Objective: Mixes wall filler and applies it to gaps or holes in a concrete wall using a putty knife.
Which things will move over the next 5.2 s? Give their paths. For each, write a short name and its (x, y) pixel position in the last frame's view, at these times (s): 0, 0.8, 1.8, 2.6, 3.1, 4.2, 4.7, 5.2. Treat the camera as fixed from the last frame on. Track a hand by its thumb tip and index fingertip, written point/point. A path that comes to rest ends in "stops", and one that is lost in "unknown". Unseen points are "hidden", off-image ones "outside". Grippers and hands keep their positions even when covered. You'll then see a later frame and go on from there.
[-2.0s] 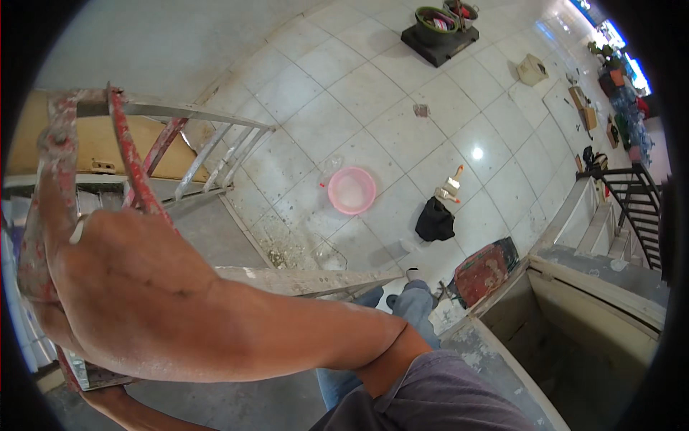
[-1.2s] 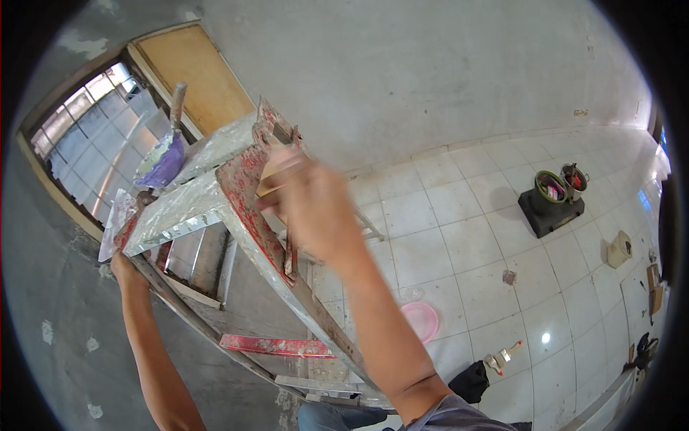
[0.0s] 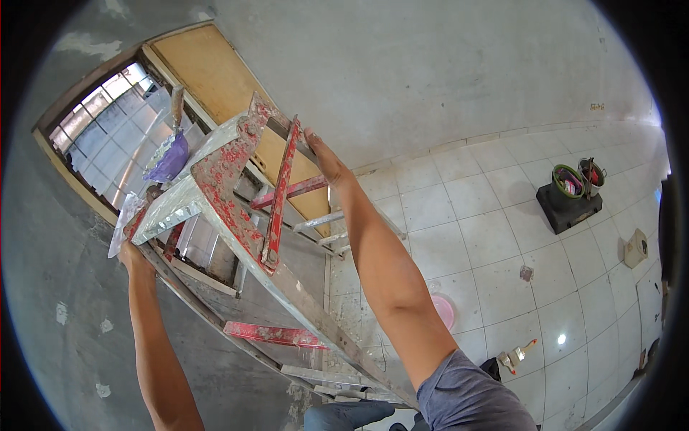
red and silver stepladder: (256, 239) (255, 234) (246, 247) (252, 244) (259, 241) (255, 253) (280, 276) (307, 301)
right hand: (304, 133)/(297, 130) (291, 145)/(313, 133) (283, 143)/(307, 144) (265, 152)/(266, 156) (274, 150)/(273, 164) (313, 163)/(317, 137) (396, 224)/(398, 208) outside

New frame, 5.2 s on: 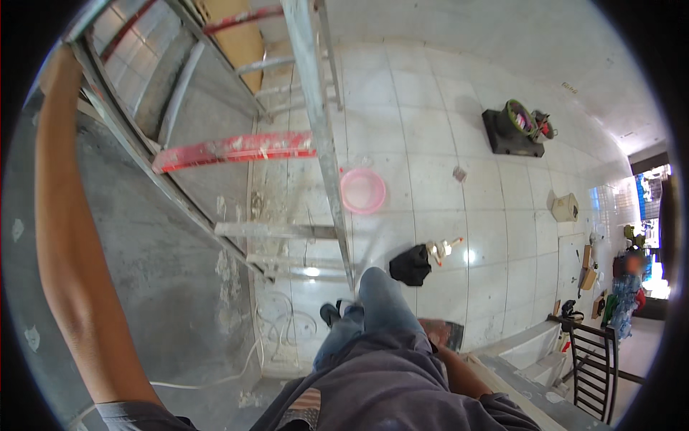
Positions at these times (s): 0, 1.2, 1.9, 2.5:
red and silver stepladder: (253, 145) (198, 105) (186, 98) (192, 88)
right hand: (422, 345)/(425, 345) (336, 3)/(323, 24) outside outside

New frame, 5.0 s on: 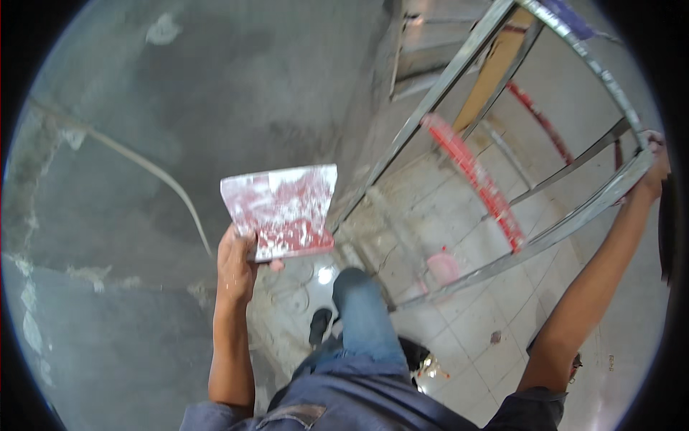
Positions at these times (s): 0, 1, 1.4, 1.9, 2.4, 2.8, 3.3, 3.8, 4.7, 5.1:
wide red plastic scraper: (282, 211) (367, 18) outside outside (466, 10) (461, 3) (468, 3) (488, 2) (482, 32) (487, 35)
purple bowl of filler: (567, 18) (567, 18) (567, 18) (567, 18) (567, 18) (567, 18) (567, 18) (567, 18) (552, 46) (554, 49)
wooden-handled putty knife: hidden (603, 62) (603, 62) (603, 62) (603, 62) (603, 62) (586, 72) (582, 80) (579, 85) (577, 87)
left hand: (245, 232)/(261, 220) (321, 17)/(339, 28) outside outside/(481, 10) (468, 15)/(468, 26) (466, 8)/(462, 20) (476, 9)/(472, 23) (492, 4)/(483, 13) (489, 31)/(478, 49) (493, 35)/(483, 49)

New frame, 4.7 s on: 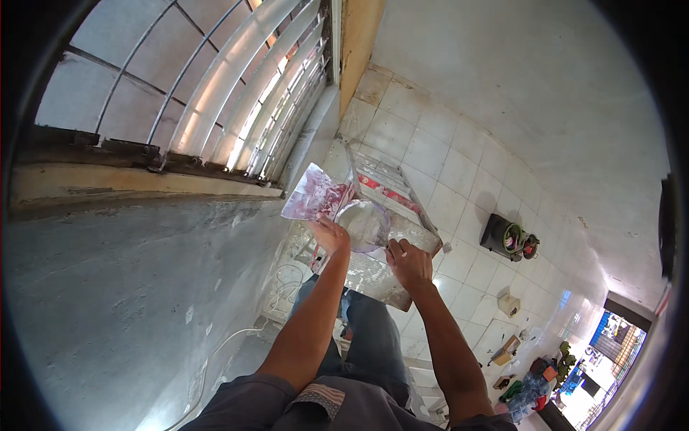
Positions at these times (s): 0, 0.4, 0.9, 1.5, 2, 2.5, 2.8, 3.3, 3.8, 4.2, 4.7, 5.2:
wide red plastic scraper: (315, 196) (320, 197) (316, 200) (317, 199) (314, 197) (313, 197) (325, 195) (318, 199) (302, 219) (300, 219) (311, 237) (301, 269)
wooden-handled putty knife: (385, 245) (384, 246) (381, 251) (378, 255) (384, 254) (380, 242) (393, 241) (400, 244) (403, 240) (407, 235) (402, 230) (407, 241)
left hand: (318, 214)/(317, 220) (322, 213)/(320, 218) (321, 214)/(316, 220) (318, 213)/(316, 219) (318, 212)/(312, 216) (321, 211)/(314, 214) (327, 210)/(320, 212) (316, 216)/(314, 210) (293, 239)/(293, 233) (271, 231)/(275, 224) (272, 226)/(288, 213) (246, 238)/(278, 225)
right hand: (386, 254)/(392, 247) (385, 251)/(392, 247) (383, 256)/(390, 251) (379, 258)/(384, 257) (386, 260)/(389, 252) (387, 247)/(386, 238) (392, 247)/(394, 238) (398, 251)/(398, 242) (405, 248)/(406, 239) (409, 247)/(410, 232) (420, 252)/(411, 232) (426, 238)/(425, 228)

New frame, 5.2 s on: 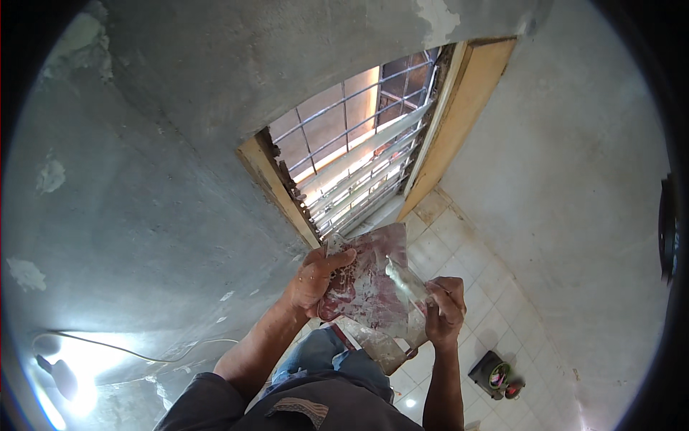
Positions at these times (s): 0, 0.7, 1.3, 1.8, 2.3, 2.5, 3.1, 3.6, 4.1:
wide red plastic scraper: (366, 278) (355, 277) (344, 275) (353, 260) (276, 176) outside hidden hidden hidden
wooden-handled putty knife: (418, 290) (421, 303) (400, 317) hidden hidden hidden hidden hidden hidden
left hand: (352, 250)/(364, 254) (343, 249)/(352, 252) (319, 263)/(331, 257) (332, 273)/(337, 261) (143, 277)/(135, 227) unknown
right hand: (427, 297)/(428, 285) (434, 316)/(425, 306) (401, 325)/(405, 315) (346, 320)/(367, 282) (345, 211)/(344, 156) outside unknown

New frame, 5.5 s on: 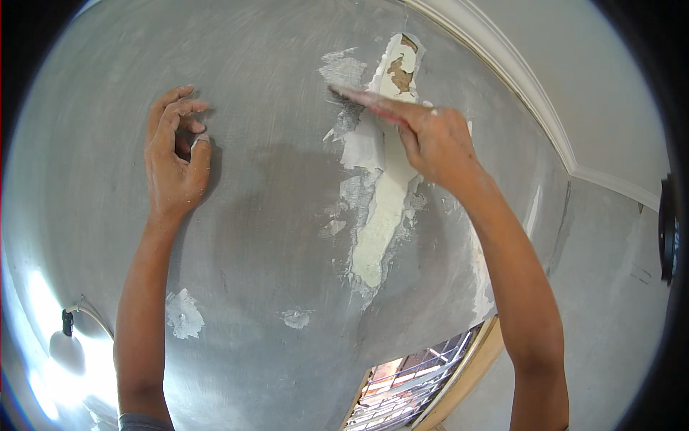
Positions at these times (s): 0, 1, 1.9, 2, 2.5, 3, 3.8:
wide red plastic scraper: (377, 105) (404, 39) (449, 301) (433, 329) outside outside outside
left hand: (197, 140)/(203, 107) (195, 139)/(203, 113) (246, 275)/(249, 248) (320, 360)/(322, 338) outside outside outside
right hand: (402, 120)/(382, 106) (433, 51)/(419, 35) (480, 299)/(466, 289) (465, 332)/(450, 322) outside outside outside

